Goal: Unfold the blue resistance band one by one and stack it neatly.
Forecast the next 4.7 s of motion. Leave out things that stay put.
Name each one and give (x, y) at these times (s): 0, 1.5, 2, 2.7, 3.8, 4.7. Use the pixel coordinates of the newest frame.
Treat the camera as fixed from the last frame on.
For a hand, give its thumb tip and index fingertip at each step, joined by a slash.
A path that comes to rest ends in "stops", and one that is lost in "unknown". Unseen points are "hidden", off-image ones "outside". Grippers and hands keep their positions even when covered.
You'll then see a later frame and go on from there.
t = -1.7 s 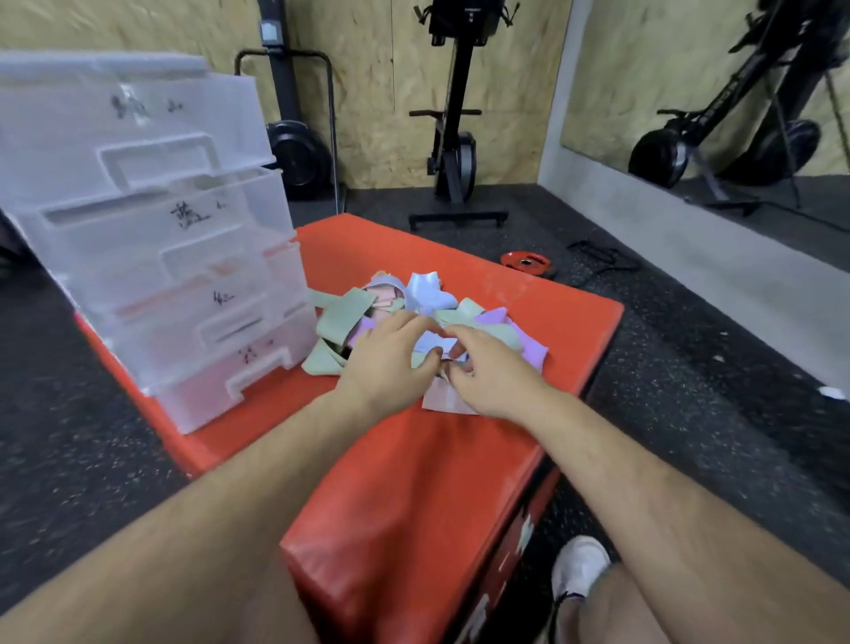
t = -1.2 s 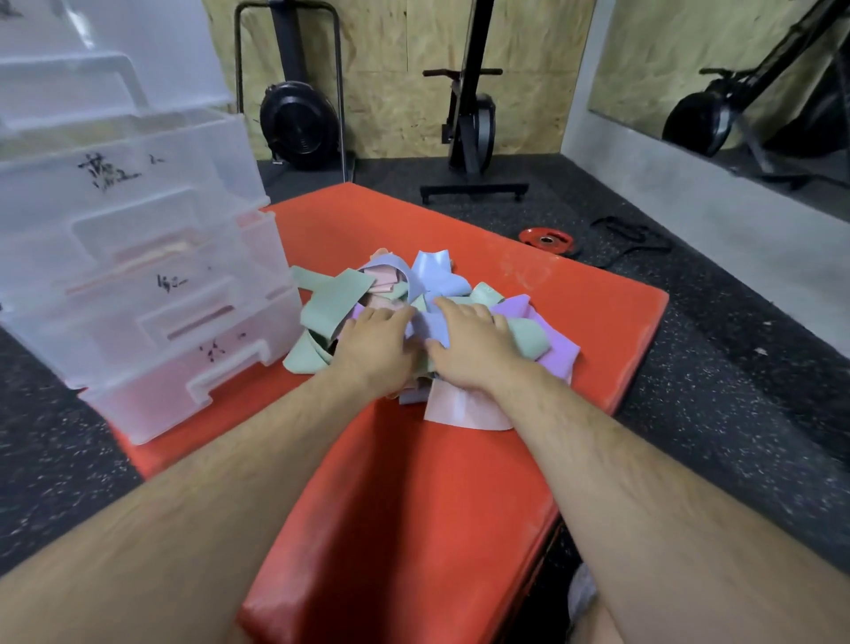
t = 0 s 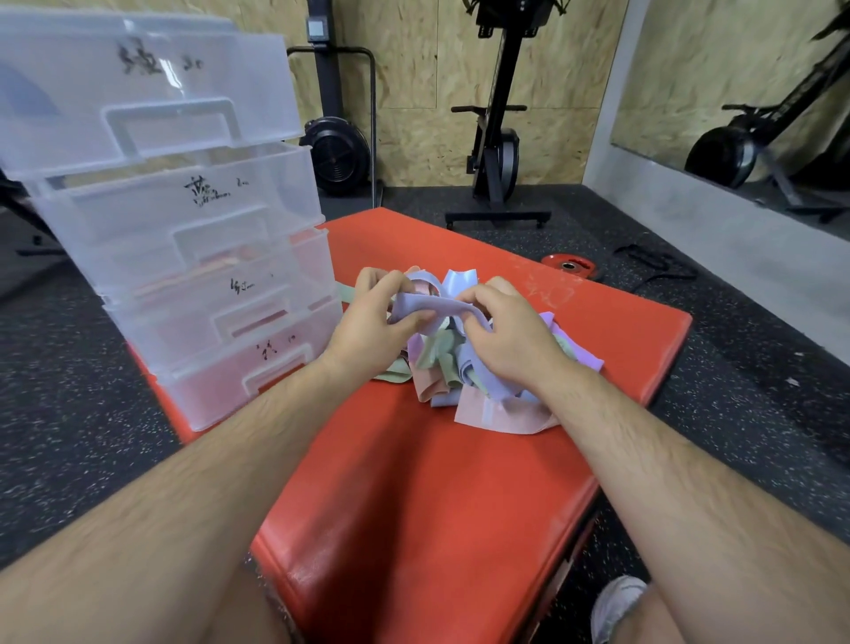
blue resistance band: (445, 308) (399, 460) (405, 461) (414, 463) stops
blue resistance band: hidden (483, 353) (483, 353) (483, 353) (472, 343) (434, 327)
left hand: (428, 313)/(418, 306) (270, 457)/(285, 435) (285, 451)/(290, 434) (353, 401)/(359, 399) (457, 386)/(447, 352) (432, 370)/(441, 317)
right hand: (468, 313)/(453, 314) (497, 451)/(486, 434) (513, 457)/(512, 450) (469, 409)/(464, 405) (507, 341)/(493, 347) (455, 338)/(435, 324)

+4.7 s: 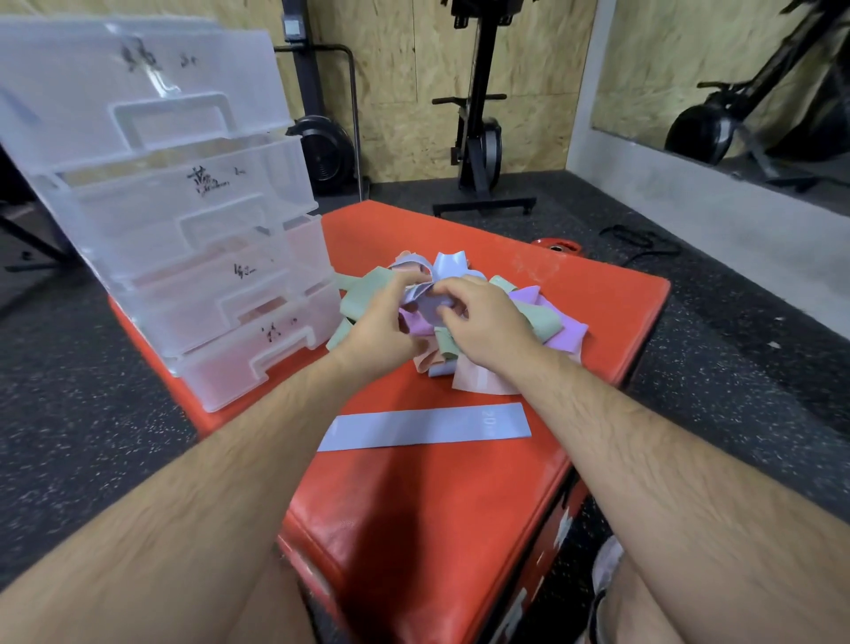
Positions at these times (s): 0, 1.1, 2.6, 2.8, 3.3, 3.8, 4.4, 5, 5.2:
blue resistance band: (428, 299) (394, 318) (422, 419) (423, 419) (419, 425) stops
blue resistance band: (442, 369) (442, 369) (442, 369) (442, 369) (442, 369) (456, 365) (456, 348) (423, 255) (422, 252)
left hand: (428, 338)/(433, 288) (322, 290)/(326, 300) (367, 454)/(373, 414) (370, 452)/(377, 411) (441, 382)/(442, 374) (449, 361)/(449, 358) (400, 291)/(414, 288) (410, 286)/(395, 249) (420, 273)/(414, 248)
right hand: (448, 307)/(428, 296) (476, 328)/(480, 336) (478, 439)/(469, 409) (473, 436)/(470, 406) (464, 378)/(450, 381) (477, 373)/(477, 377) (459, 345)/(474, 337) (448, 248)/(438, 248) (444, 239)/(437, 246)

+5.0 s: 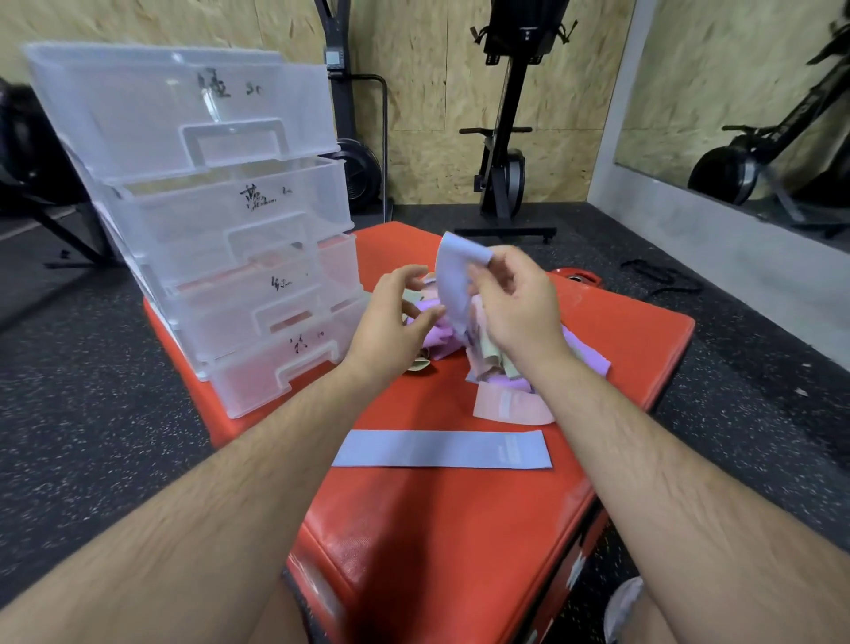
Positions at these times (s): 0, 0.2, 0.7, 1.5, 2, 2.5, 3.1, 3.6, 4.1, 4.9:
blue resistance band: (456, 279) (456, 277) (433, 285) (406, 335) (426, 343) (417, 355) (413, 361) (428, 435) (431, 446) (441, 448)
left hand: (440, 308)/(427, 271) (450, 296)/(446, 271) (435, 264)/(433, 276) (366, 287)/(371, 280) (399, 297)/(395, 306) (405, 304)/(401, 309) (318, 317)/(311, 330) (337, 423)/(320, 415) (374, 466)/(377, 431) (448, 397)/(442, 374)
right hand: (480, 274)/(471, 273) (478, 265)/(470, 271) (440, 298)/(439, 286) (414, 285)/(417, 284) (425, 287)/(424, 274) (409, 318)/(407, 317) (479, 376)/(486, 363) (517, 425)/(520, 423) (504, 470)/(490, 436) (488, 383)/(484, 376)

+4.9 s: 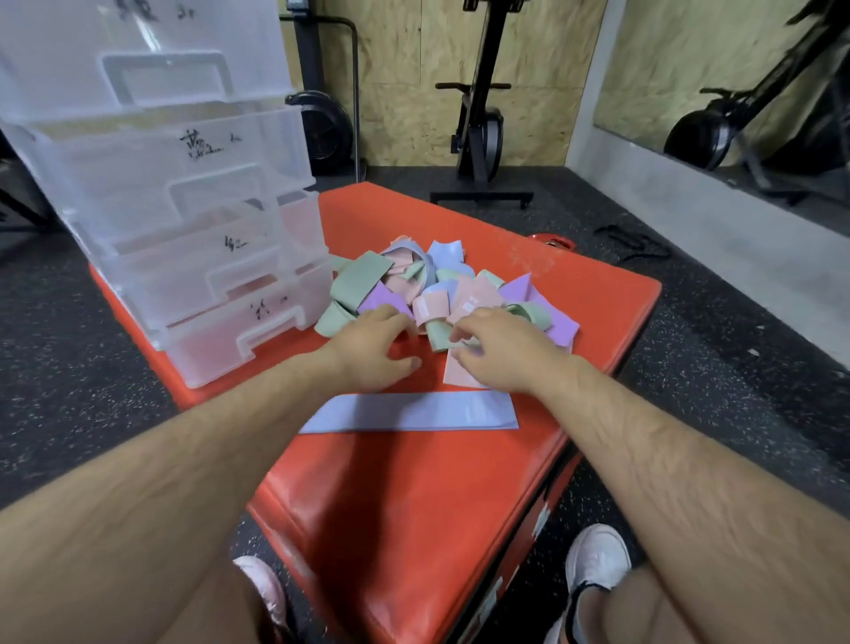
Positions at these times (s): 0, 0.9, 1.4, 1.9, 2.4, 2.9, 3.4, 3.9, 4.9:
blue resistance band: (442, 287) (454, 292) (451, 291) (453, 279) (422, 241) (399, 242) (395, 254) (386, 287) (356, 305)
left hand: (417, 361)/(412, 339) (439, 293)/(444, 277) (419, 280)/(428, 283) (436, 274)/(434, 280) (397, 199)/(401, 201) (359, 180)/(358, 174) (361, 231)/(351, 238) (385, 227)/(377, 240) (337, 243)/(345, 243)
right hand: (457, 346)/(454, 339) (466, 309)/(463, 310) (469, 305)/(466, 301) (474, 313)/(470, 305) (458, 294)/(457, 275) (448, 231)/(433, 230) (467, 228)/(449, 209) (419, 261)/(396, 245) (350, 295)/(360, 293)

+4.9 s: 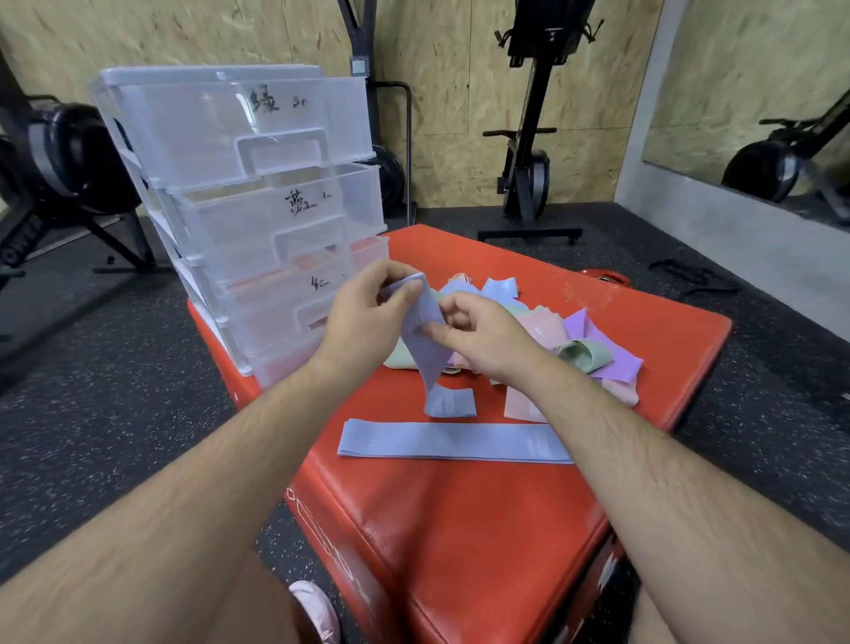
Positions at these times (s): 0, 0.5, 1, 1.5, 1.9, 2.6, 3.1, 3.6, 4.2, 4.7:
blue resistance band: (428, 339) (432, 337) (454, 423) (464, 439) stops
blue resistance band: (458, 288) (458, 288) (458, 288) (458, 288) (458, 288) (458, 288) (463, 291) (486, 259) (509, 296) (458, 382)
left hand: (413, 282)/(421, 283) (338, 273)/(339, 278) (354, 405)/(353, 393) (382, 451)/(386, 422) (386, 466)/(400, 435) (474, 372)/(476, 347) (474, 329)/(472, 315) (478, 289)/(454, 251) (438, 307)/(443, 304) (388, 390)/(382, 384)
right hand: (423, 329)/(430, 327) (506, 361)/(528, 372) (557, 418)/(545, 405) (552, 445)/(539, 423) (554, 463)/(536, 429) (510, 357)/(498, 350) (483, 322)/(480, 319) (496, 250)/(490, 218) (555, 311)/(514, 279) (548, 371)/(541, 361)

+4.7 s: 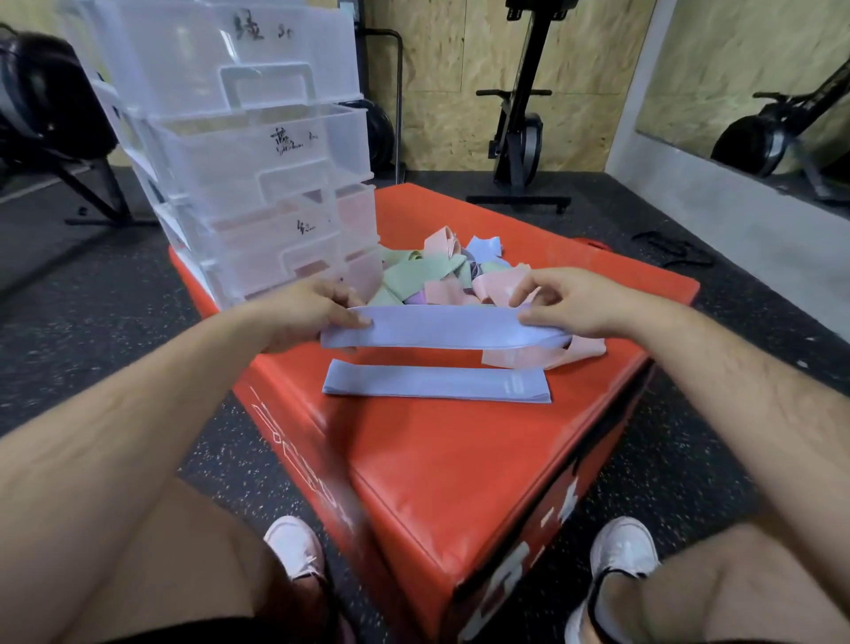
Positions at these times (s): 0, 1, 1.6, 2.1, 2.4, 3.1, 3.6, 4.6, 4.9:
blue resistance band: (438, 327) (437, 384) (436, 383) (458, 384) (469, 379) stops
blue resistance band: (551, 336) (551, 336) (551, 336) (551, 336) (551, 336) (546, 325) (532, 299) (496, 228) (468, 247)
pink resistance band: (531, 356) (531, 356) (531, 356) (531, 356) (532, 356) (545, 344) (547, 323) (519, 344) (519, 344)
left hand: (371, 331)/(365, 326) (342, 405)/(336, 393) (351, 399)/(361, 367) (400, 398)/(405, 366) (510, 381)/(501, 364) (512, 347)/(512, 339) (508, 345)/(514, 327) (514, 245)/(481, 201) (445, 246)/(452, 231)
right hand: (522, 316)/(516, 307) (540, 408)/(538, 397) (532, 407)/(524, 375) (534, 405)/(526, 372) (571, 358)/(562, 352) (552, 335)/(548, 322) (559, 308)/(554, 311) (527, 192)/(519, 194) (497, 209)/(493, 210)

